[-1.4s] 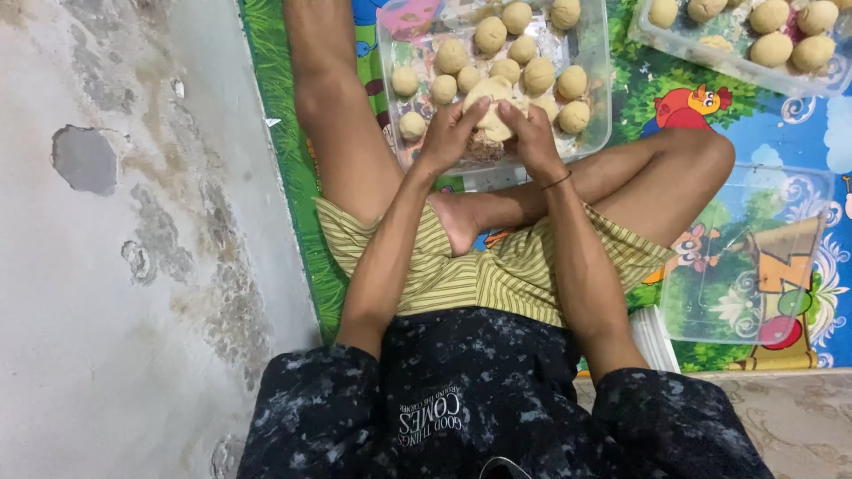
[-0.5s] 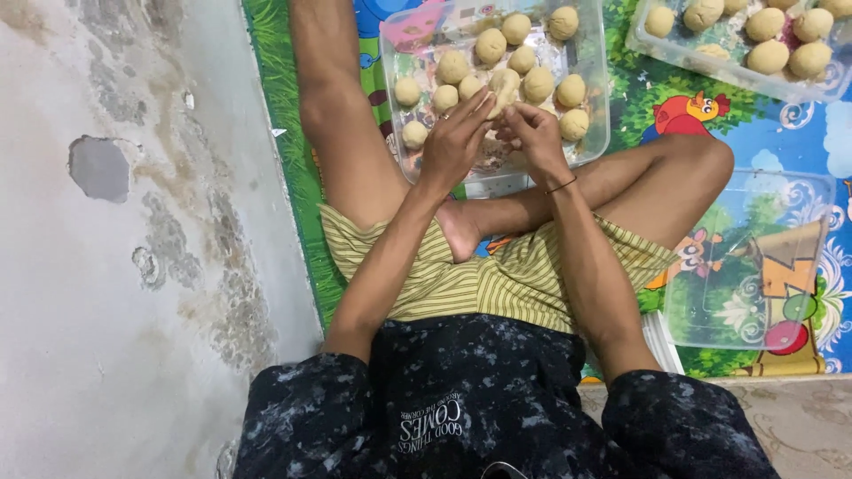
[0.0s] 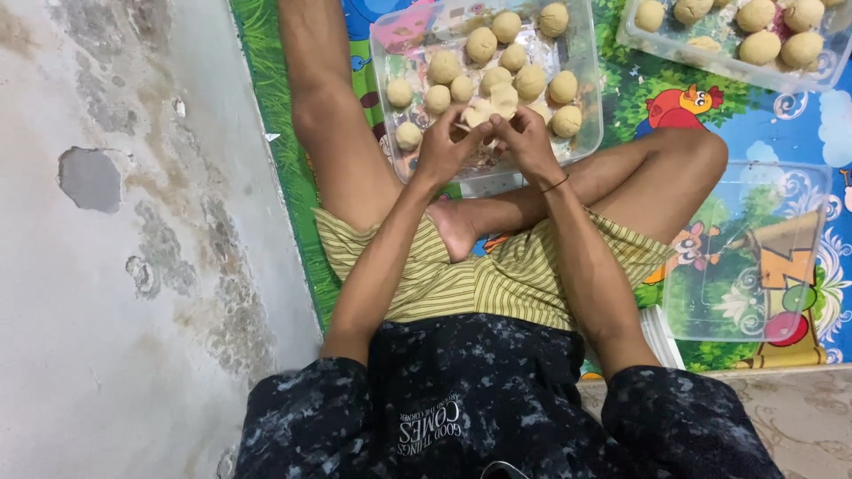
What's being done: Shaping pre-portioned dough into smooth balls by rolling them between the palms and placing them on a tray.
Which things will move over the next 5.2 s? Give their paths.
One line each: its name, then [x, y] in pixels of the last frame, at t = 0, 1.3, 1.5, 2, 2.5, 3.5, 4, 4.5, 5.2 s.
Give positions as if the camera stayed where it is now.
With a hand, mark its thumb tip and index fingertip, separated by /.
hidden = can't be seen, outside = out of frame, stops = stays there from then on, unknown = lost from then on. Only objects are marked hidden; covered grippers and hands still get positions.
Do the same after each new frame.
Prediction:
pale yellow dough piece: [490, 108] [484, 104] [487, 105] [480, 130] [480, 107] [478, 124] [481, 119] [485, 118] [472, 113]
left hand: [493, 129]/[477, 111] [475, 109]/[474, 102] [491, 122]/[478, 101] [474, 114]/[474, 115] [468, 111]/[453, 79] [476, 118]/[476, 111] [474, 114]/[470, 147] [471, 119]/[468, 150] [484, 114]/[459, 154]
right hand: [492, 115]/[492, 119] [486, 120]/[489, 127] [489, 115]/[489, 121] [502, 109]/[493, 125] [482, 130]/[496, 81] [489, 118]/[491, 133] [500, 109]/[494, 133] [479, 133]/[490, 132] [483, 127]/[483, 131]

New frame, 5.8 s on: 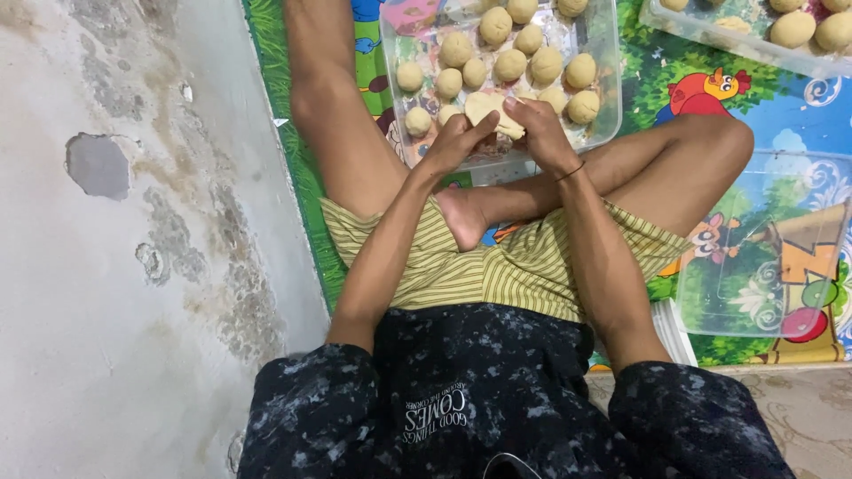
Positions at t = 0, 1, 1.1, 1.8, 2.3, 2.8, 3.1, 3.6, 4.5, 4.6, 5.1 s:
pale yellow dough piece: [494, 113] [500, 120] [501, 125] [508, 102] [508, 104] [500, 101] [494, 106] [595, 68] [499, 106] [505, 101] [498, 98]
left hand: [500, 113]/[490, 150] [506, 124]/[478, 163] [508, 127]/[479, 165] [505, 112]/[485, 152] [495, 119]/[479, 152] [481, 102]/[486, 119] [480, 105]/[470, 133] [392, 82]/[419, 82] [476, 105]/[482, 86] [468, 102]/[488, 83] [490, 119]/[487, 91]
right hand: [510, 95]/[510, 121] [513, 102]/[512, 129] [514, 109]/[519, 134] [516, 94]/[520, 119] [515, 100]/[515, 108] [520, 100]/[512, 93] [513, 96]/[524, 118] [610, 70]/[611, 69] [503, 113]/[512, 91] [508, 109]/[519, 86] [503, 120]/[502, 80]

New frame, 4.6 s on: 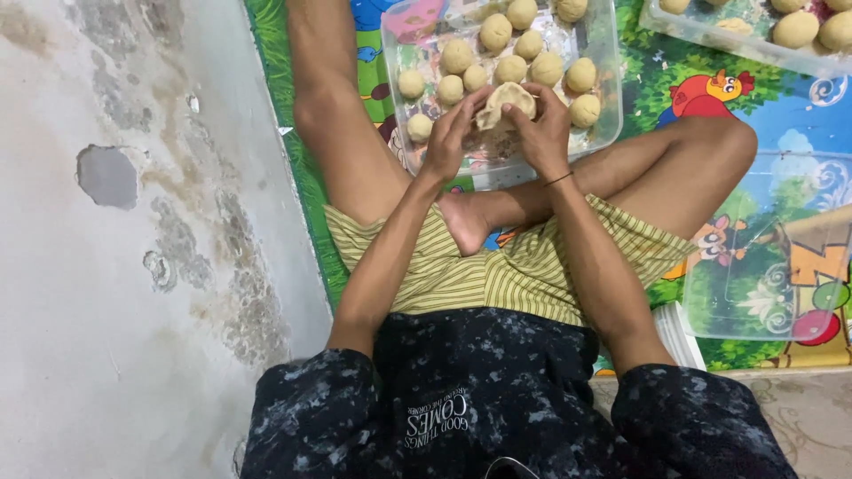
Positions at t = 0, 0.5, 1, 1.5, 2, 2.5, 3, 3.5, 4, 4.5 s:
pale yellow dough piece: [506, 104] [499, 101] [498, 112] [494, 138] [488, 126] [492, 128] [487, 109] [506, 103] [497, 96] [498, 102]
left hand: [468, 106]/[488, 87] [490, 123]/[487, 95] [506, 131]/[499, 114] [506, 135]/[495, 142] [476, 106]/[477, 124] [484, 107]/[489, 135] [484, 109]/[486, 108] [500, 131]/[490, 86] [487, 121]/[479, 89] [484, 130]/[486, 95]
right hand: [509, 111]/[519, 89] [504, 123]/[502, 84] [506, 118]/[505, 99] [501, 114]/[513, 145] [522, 92]/[510, 138] [513, 97]/[511, 127] [491, 119]/[501, 113] [510, 101]/[522, 90] [501, 110]/[505, 86] [483, 126]/[499, 88]

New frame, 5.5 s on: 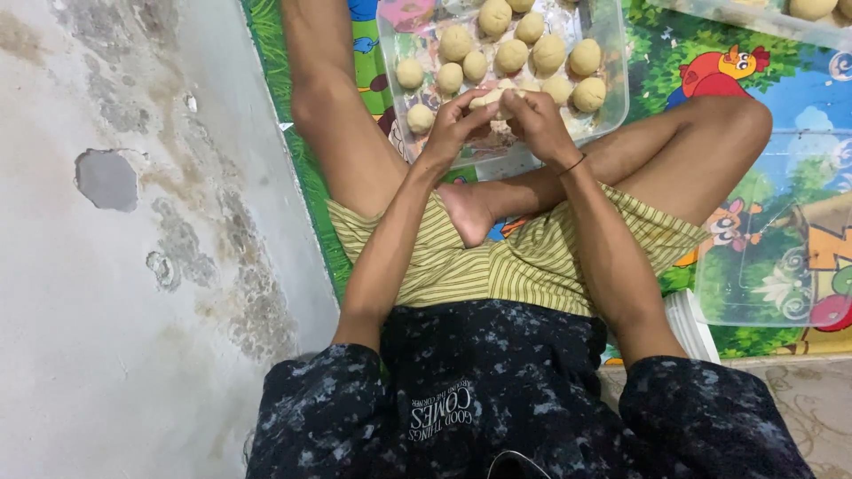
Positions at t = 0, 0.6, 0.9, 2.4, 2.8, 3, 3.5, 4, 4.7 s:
left hand: [491, 110]/[497, 95] [491, 102]/[484, 130] [494, 107]/[487, 137] [483, 107]/[484, 110] [487, 109]/[487, 109] [461, 92]/[471, 124] [488, 113]/[489, 106] [499, 121]/[486, 95] [497, 132]/[486, 98]
right hand: [509, 96]/[513, 121] [520, 86]/[516, 119] [511, 86]/[514, 115] [494, 116]/[491, 86] [492, 122]/[495, 89] [495, 117]/[499, 91] [509, 111]/[512, 79] [508, 131]/[489, 95] [488, 121]/[493, 101]

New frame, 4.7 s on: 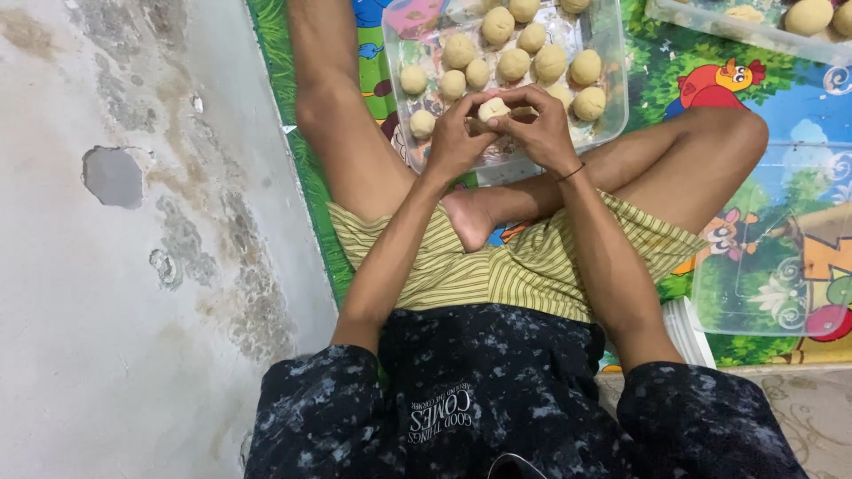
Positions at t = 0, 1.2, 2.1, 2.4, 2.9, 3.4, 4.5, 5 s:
pale yellow dough piece: [493, 110] [482, 108] [488, 117] [482, 121] [481, 125] [492, 123] [550, 102] [541, 97]
left hand: [499, 134]/[489, 100] [480, 97]/[486, 86] [484, 104]/[493, 100] [473, 95]/[485, 102] [481, 99]/[481, 107] [482, 101]/[490, 95] [484, 107]/[487, 101] [491, 113]/[493, 109]
right hand: [491, 123]/[496, 103] [489, 123]/[500, 124] [485, 136]/[506, 148] [472, 148]/[503, 148] [477, 144]/[502, 147] [483, 139]/[494, 131] [555, 71]/[548, 72] [559, 71]/[561, 88]

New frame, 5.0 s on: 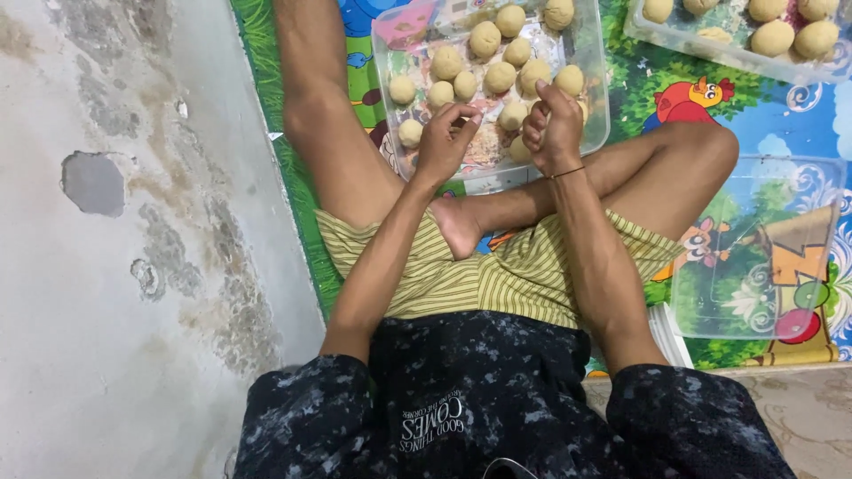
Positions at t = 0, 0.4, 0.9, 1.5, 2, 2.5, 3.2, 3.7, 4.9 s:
pale yellow dough piece: [528, 108] [521, 103] [446, 112] hidden hidden [474, 108] [525, 113] [535, 132] [441, 123]
left hand: [479, 122]/[480, 118] [486, 129]/[487, 104] [447, 107]/[454, 88] [447, 95]/[449, 113] [444, 105]/[441, 123] [448, 96]/[469, 87] [461, 110]/[471, 108] [464, 113]/[472, 113] [444, 102]/[449, 97]
right hand: [545, 84]/[546, 99] [548, 78]/[516, 78] [518, 91]/[487, 95] [513, 91]/[484, 101] [501, 98]/[482, 102] [482, 117]/[484, 88] [520, 97]/[517, 85] [538, 88]/[549, 117] [506, 96]/[488, 96]

